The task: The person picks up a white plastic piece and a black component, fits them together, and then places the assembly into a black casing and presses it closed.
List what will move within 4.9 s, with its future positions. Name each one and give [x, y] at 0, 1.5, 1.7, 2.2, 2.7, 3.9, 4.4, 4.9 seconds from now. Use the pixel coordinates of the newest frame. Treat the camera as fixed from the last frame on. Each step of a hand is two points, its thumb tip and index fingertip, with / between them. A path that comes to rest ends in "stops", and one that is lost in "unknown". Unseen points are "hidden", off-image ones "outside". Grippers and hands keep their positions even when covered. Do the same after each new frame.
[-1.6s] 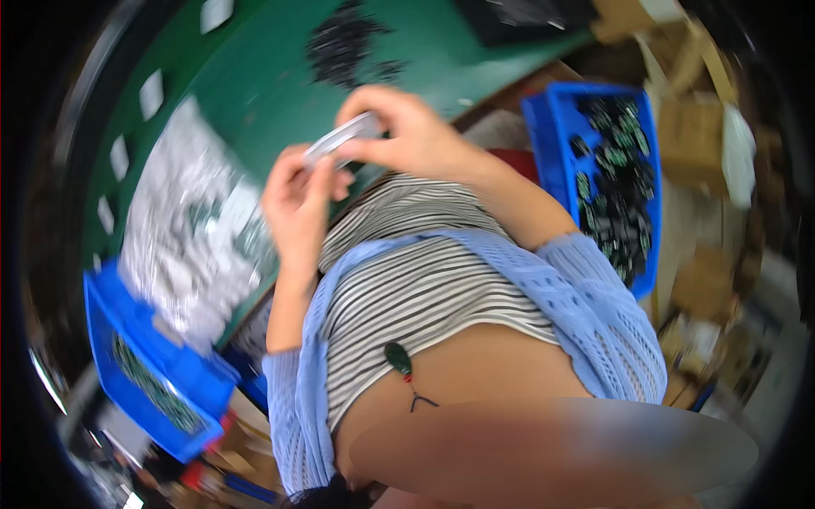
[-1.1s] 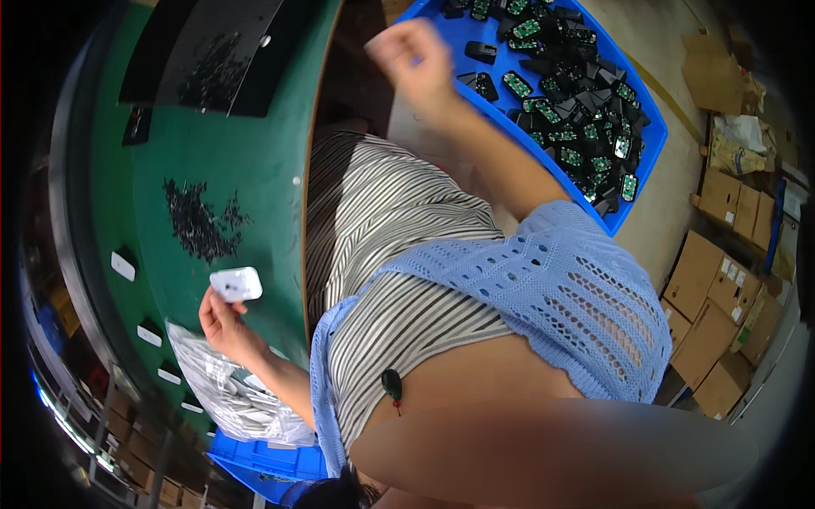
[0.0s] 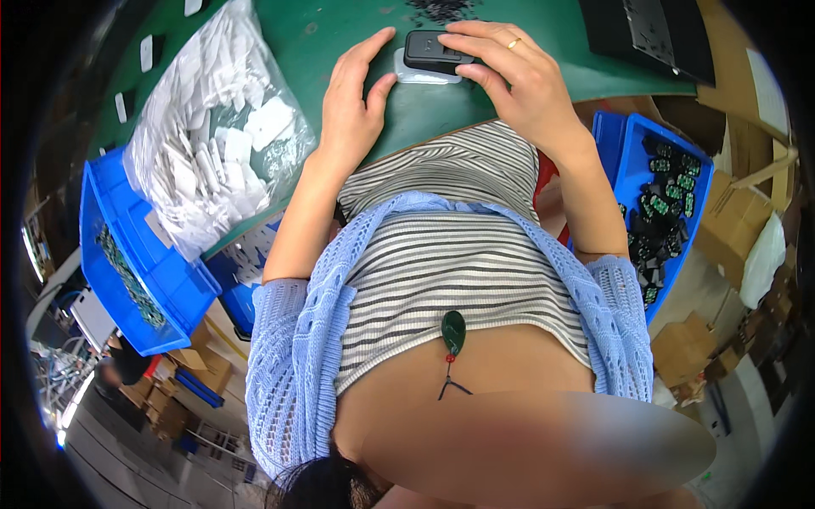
white plastic cover: hidden hidden hidden hidden [263, 100] [446, 63] [451, 56] [449, 65]
left hand: [396, 75]/[393, 32] outside outside [263, 128]/[247, 108] [271, 103]/[255, 76] [437, 74]/[433, 48] [437, 78]/[436, 67] [440, 83]/[434, 78]
right hand: [462, 68]/[445, 38] [476, 103]/[493, 43] [458, 62]/[466, 43] [474, 11]/[484, 7] [465, 36]/[454, 25] [465, 70]/[466, 63] [463, 74]/[471, 69] [454, 78]/[467, 68]

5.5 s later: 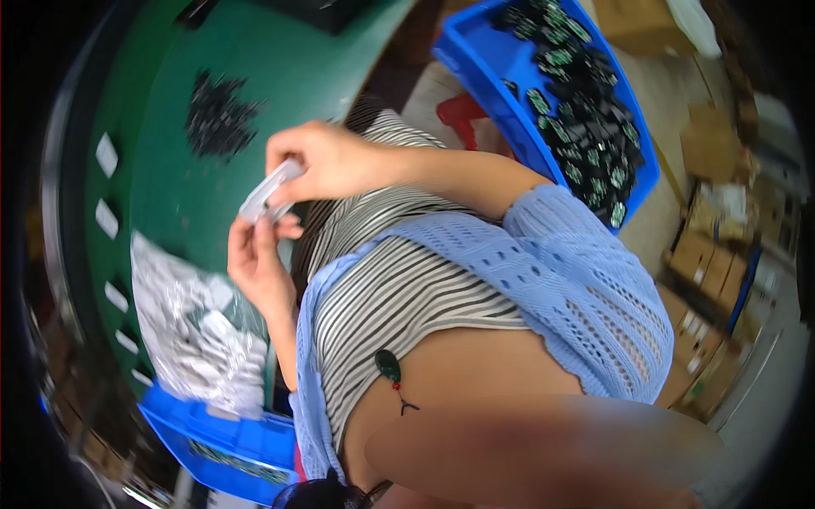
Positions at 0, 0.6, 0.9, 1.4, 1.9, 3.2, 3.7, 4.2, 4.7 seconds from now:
white plastic cover: [270, 192] [205, 226] [207, 222] [223, 217] hidden hidden hidden hidden hidden
small black pin component: [267, 204] [201, 224] [203, 221] [220, 215] hidden hidden hidden hidden hidden
black casing with circuit board: hidden [508, 99] [499, 95] [521, 34] [244, 211] hidden hidden hidden hidden
white plastic cover: hidden hidden hidden hidden hidden hidden [205, 350] [223, 313] [235, 243]
left hand: [263, 215]/[265, 202] [180, 217]/[186, 218] [192, 209]/[175, 213] [239, 215]/[204, 211] [247, 221]/[229, 198] [120, 121]/[131, 116] [100, 237]/[125, 251] [222, 311]/[205, 307] [237, 227]/[216, 215]
right hand: [279, 199]/[281, 178] [499, 69]/[516, 72] [493, 99]/[498, 93] [524, 47]/[515, 32] [275, 186]/[253, 185] [279, 99]/[272, 89] [269, 103]/[267, 95] [260, 103]/[251, 102] [246, 184]/[237, 175]

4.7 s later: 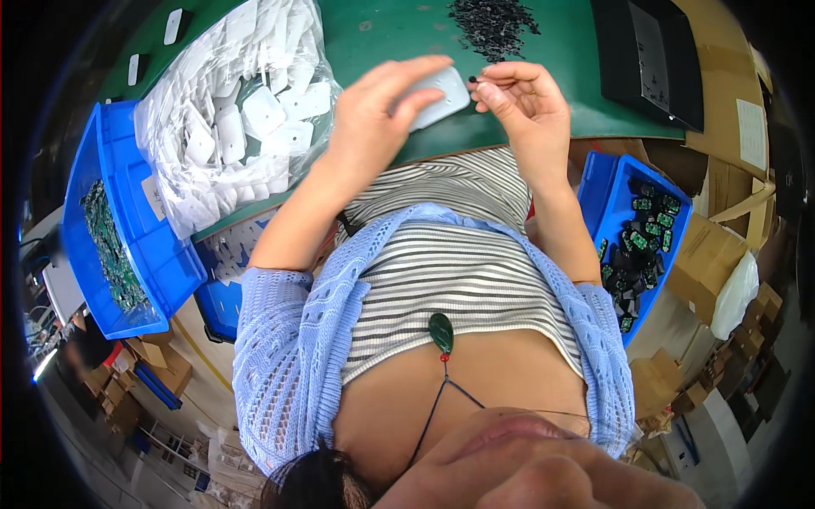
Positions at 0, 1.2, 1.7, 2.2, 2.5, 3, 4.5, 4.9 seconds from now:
white plastic cover: [433, 98] [468, 97] [470, 105] [485, 114] [374, 64] [375, 55] hidden hidden
small black pin component: [474, 80] [458, 106] [464, 113] [471, 114] [357, 59] [360, 48] hidden hidden
black casing with circuit board: hidden hidden hidden hidden hidden [614, 227] [458, 100] [465, 81]
left hand: [434, 89]/[440, 62] [450, 110]/[450, 102] [457, 112]/[455, 105] [444, 111]/[451, 98] [351, 39]/[352, 38] [372, 61]/[349, 32] [417, 103]/[449, 87] [447, 97]/[453, 63]
right hand: [489, 84]/[489, 70] [470, 116]/[479, 114] [485, 111]/[505, 94] [476, 121]/[487, 102] [618, 165]/[622, 162] [602, 220]/[621, 228] [476, 118]/[470, 89] [479, 82]/[476, 52]

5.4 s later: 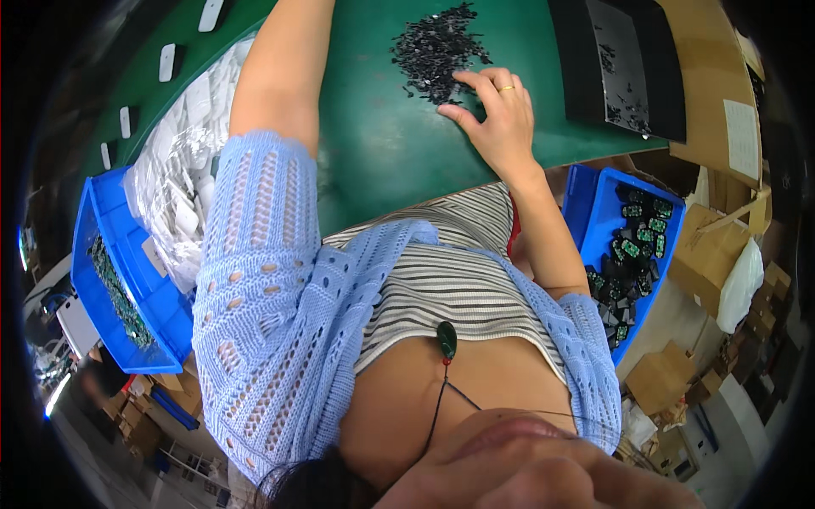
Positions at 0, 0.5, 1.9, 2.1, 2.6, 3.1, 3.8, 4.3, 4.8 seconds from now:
white plastic cover: hidden hidden [437, 101] [446, 104] [458, 121] [457, 123] [446, 144] [315, 99] [351, 106]
small black pin component: hidden hidden [448, 119] [452, 125] [452, 130] [451, 132] [365, 105] [313, 94] [349, 100]
left hand: outside [244, 82]/[237, 99] [430, 130]/[437, 112] [446, 135]/[450, 124] [443, 134]/[446, 112] [445, 141]/[442, 132] [421, 147]/[425, 137] [294, 69]/[297, 70] [295, 60]/[286, 46]
right hand: [446, 107]/[462, 77] [476, 74]/[483, 75] [459, 123]/[459, 105] [459, 132]/[465, 118] [463, 140]/[472, 135] [452, 139]/[464, 136] [443, 154]/[463, 145] [587, 221]/[592, 199] [602, 238]/[607, 236]

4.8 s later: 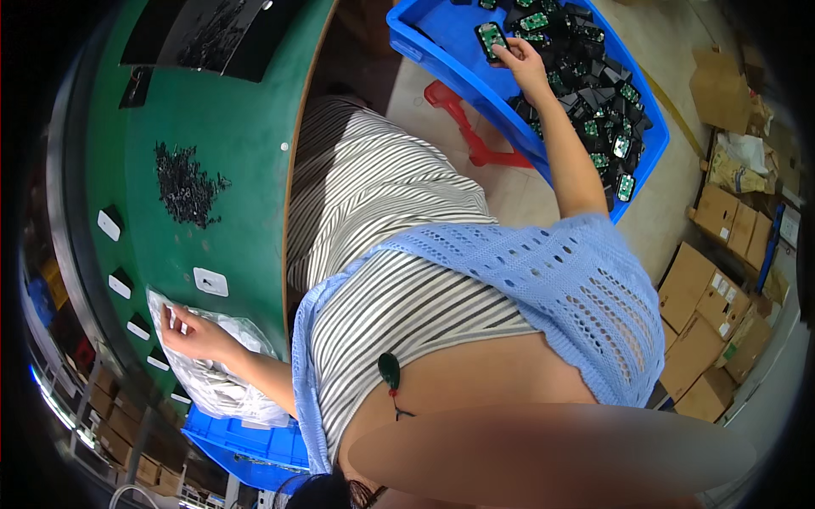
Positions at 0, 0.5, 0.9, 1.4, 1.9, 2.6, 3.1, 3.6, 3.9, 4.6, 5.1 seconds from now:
white plastic cover: [210, 282] [210, 282] [210, 282] [218, 243] hidden hidden hidden hidden hidden hidden hidden
small black pin component: [206, 282] [206, 282] [206, 282] [217, 240] hidden hidden hidden hidden hidden hidden hidden
black casing with circuit board: [492, 42] [271, 221] [264, 244] [230, 198] [227, 241] [220, 228] hidden hidden hidden hidden hidden
white plastic cover: hidden hidden hidden hidden hidden hidden hidden hidden [236, 350] [210, 367] [227, 274]
left hand: [175, 300]/[166, 301] [264, 227]/[240, 212] [251, 255]/[231, 238] [233, 241]/[201, 243] [231, 262]/[210, 245] [230, 239]/[207, 235] [110, 178]/[121, 166] [131, 330]/[148, 331] [233, 357]/[220, 353] [197, 367]/[190, 366] [229, 277]/[217, 276]
right hand: [491, 51]/[495, 42] [282, 221]/[266, 198] [259, 212]/[256, 228] [230, 191]/[221, 184] [235, 232]/[213, 232] [214, 224]/[195, 221] [234, 155]/[218, 137] [214, 168]/[213, 163] [212, 151]/[214, 143] [216, 194]/[201, 196] [219, 275]/[206, 271]

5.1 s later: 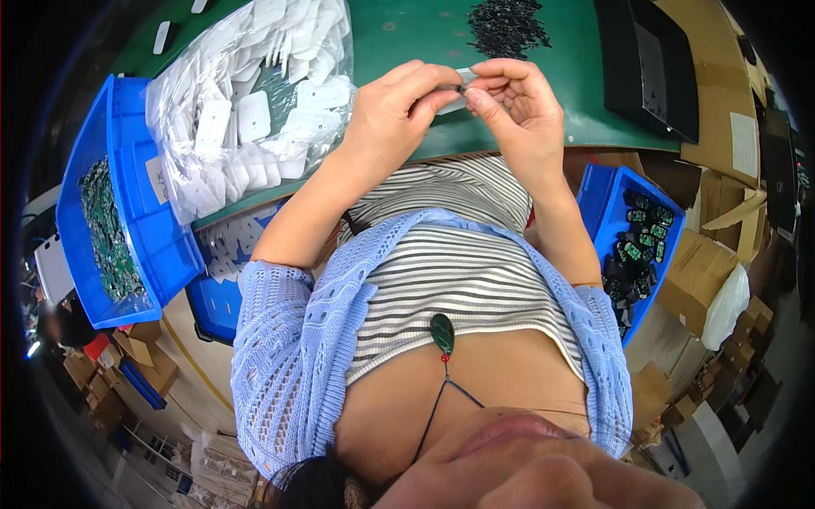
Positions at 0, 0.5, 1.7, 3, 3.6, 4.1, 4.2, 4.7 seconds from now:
white plastic cover: [455, 92] [469, 81] [499, 108] [397, 45] [472, 94] hidden hidden hidden
small black pin component: [461, 89] [475, 92] hidden [394, 40] hidden hidden hidden hidden
black casing with circuit board: hidden hidden hidden [615, 175] [515, 100] [474, 97] [474, 97] hidden
left hand: [451, 94]/[455, 81] [461, 99]/[462, 82] [479, 103]/[480, 81] [407, 53]/[400, 16] [446, 90]/[464, 58] [436, 94]/[463, 79] [437, 102]/[465, 82] outside
right hand: [473, 89]/[474, 70] [484, 100]/[491, 96] [498, 114]/[517, 110] [603, 173]/[628, 169] [515, 119]/[527, 88] [483, 112]/[482, 81] [481, 112]/[481, 81] [542, 64]/[554, 48]

